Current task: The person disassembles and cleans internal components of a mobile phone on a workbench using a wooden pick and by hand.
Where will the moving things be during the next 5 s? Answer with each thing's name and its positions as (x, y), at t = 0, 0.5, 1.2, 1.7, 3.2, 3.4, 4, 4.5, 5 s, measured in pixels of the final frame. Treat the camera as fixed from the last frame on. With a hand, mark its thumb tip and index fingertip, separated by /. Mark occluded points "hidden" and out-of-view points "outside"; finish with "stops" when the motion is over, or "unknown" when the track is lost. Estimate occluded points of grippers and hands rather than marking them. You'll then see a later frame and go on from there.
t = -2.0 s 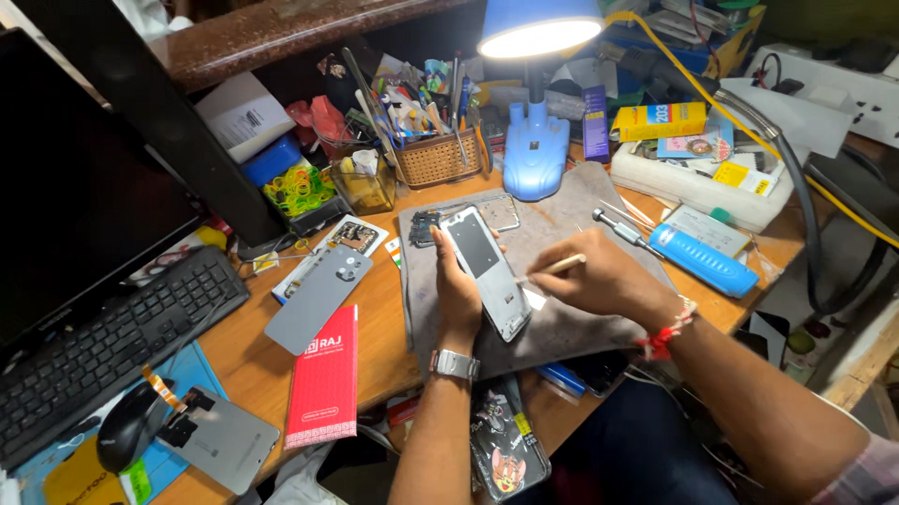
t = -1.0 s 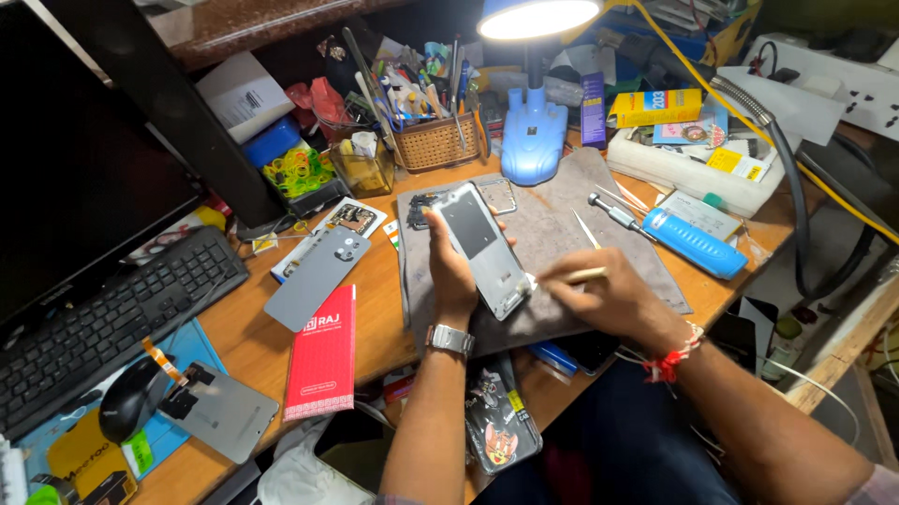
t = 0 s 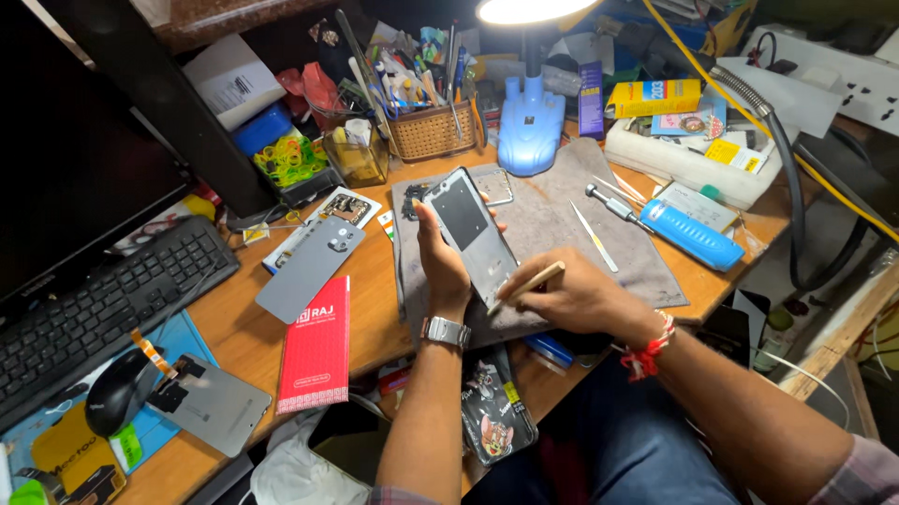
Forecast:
silver phone chassis with black patch: (472, 240) (464, 232) (466, 236) (460, 236) (514, 277) (500, 263) (501, 268) (498, 271) (494, 270)
small wooden-handled brush: (530, 285) (531, 262) (534, 260) (545, 239) (533, 255) (524, 222) (545, 194) (528, 234) (522, 249)
left hand: (413, 206)/(470, 194) (408, 206)/(466, 192) (403, 204)/(463, 192) (390, 211)/(450, 187) (434, 213)/(515, 197) (421, 198)/(516, 194) (432, 199)/(524, 210) (422, 206)/(519, 200) (411, 211)/(501, 196)
right hand: (524, 288)/(512, 285) (519, 282)/(508, 279) (523, 263)/(520, 261) (519, 261)/(508, 255) (499, 246)/(512, 243) (496, 225)/(503, 220) (509, 202)/(512, 197) (500, 257)/(500, 256) (497, 262)/(493, 257)

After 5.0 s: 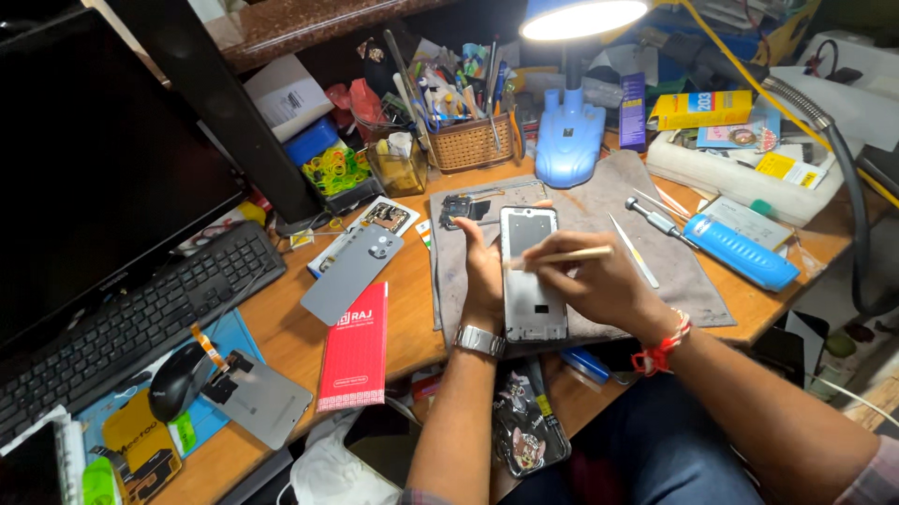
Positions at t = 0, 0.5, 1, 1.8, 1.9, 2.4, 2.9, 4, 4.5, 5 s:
silver phone chassis with black patch: (532, 276) (528, 271) (524, 265) (502, 249) (502, 246) (502, 248) (503, 248) (520, 252) (529, 258) (516, 251)
small wooden-handled brush: (562, 257) (563, 291) (563, 310) (577, 276) (583, 263) (591, 270) (578, 231) (551, 161) (542, 181) (533, 167)
left hand: (453, 216)/(542, 204) (462, 210)/(538, 199) (480, 207)/(520, 190) (454, 217)/(472, 182) (452, 219)/(470, 182) (447, 219)/(466, 184) (447, 216)/(471, 187) (456, 217)/(501, 184) (464, 217)/(510, 200) (461, 213)/(494, 192)
right hand: (537, 269)/(533, 263) (538, 309)/(536, 305) (545, 321)/(535, 319) (555, 293)/(556, 291) (556, 288)/(555, 287) (570, 273)/(567, 272) (557, 241)/(554, 237) (518, 179)/(520, 184) (511, 180)/(510, 182) (513, 180)/(513, 178)

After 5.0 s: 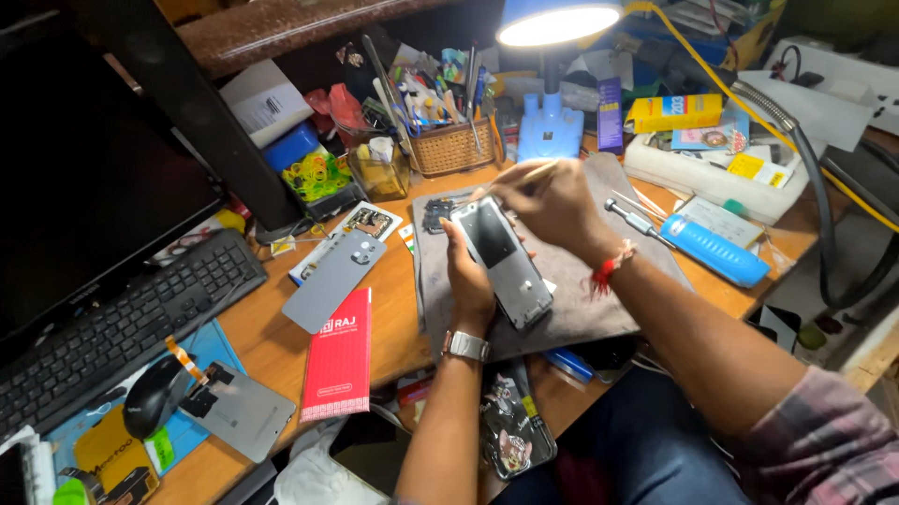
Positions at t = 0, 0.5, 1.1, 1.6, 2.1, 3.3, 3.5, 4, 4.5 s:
silver phone chassis with black patch: (503, 262) (491, 259) (489, 258) (486, 252) (487, 253) (497, 269) (503, 267) (523, 287) (546, 300)
small wooden-handled brush: (517, 180) (569, 249) (570, 281) (572, 257) (557, 250) (636, 261) (637, 282) stops
left hand: (448, 225)/(480, 204) (429, 234)/(457, 198) (425, 233)/(450, 197) (425, 234)/(451, 196) (425, 238)/(454, 200) (420, 244)/(468, 213) (418, 246)/(475, 218) (433, 249)/(508, 226) (464, 257)/(527, 222)
right hand: (497, 193)/(498, 191) (543, 261)/(546, 260) (549, 281)/(551, 283) (540, 281)/(543, 281) (535, 259)/(537, 259) (651, 256)/(658, 225) (581, 349)/(593, 302) (571, 393)/(569, 356) (573, 367)/(569, 242)

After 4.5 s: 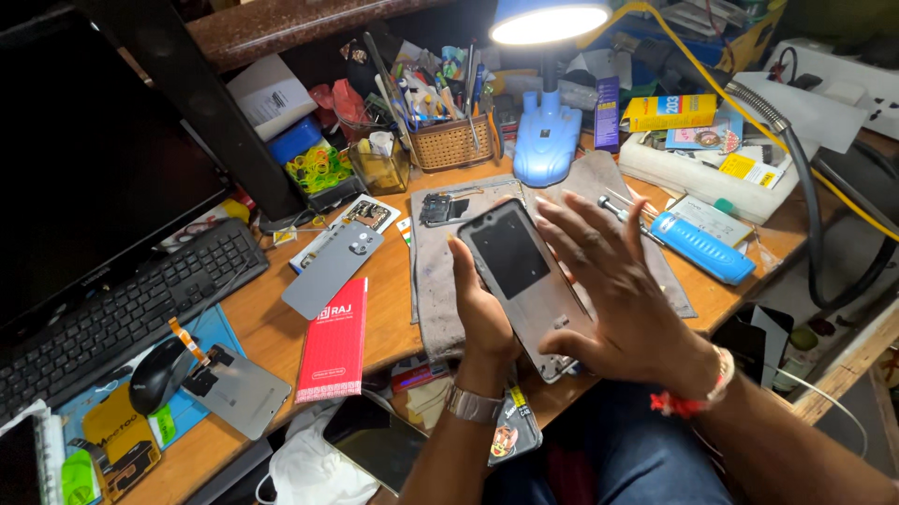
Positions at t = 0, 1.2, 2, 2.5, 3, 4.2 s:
silver phone chassis with black patch: (527, 288) (495, 274) (572, 332) (507, 303) (507, 316) (549, 298)
left hand: (448, 245)/(510, 212) (412, 220)/(494, 217) (441, 265)/(555, 254) (424, 281)/(491, 262) (425, 305)/(459, 265) (472, 355)/(469, 300)
right hand: (545, 347)/(546, 229) (598, 350)/(604, 300) (643, 398)/(637, 353) (589, 383)/(583, 327) (585, 387)/(577, 333) (656, 288)/(614, 265)

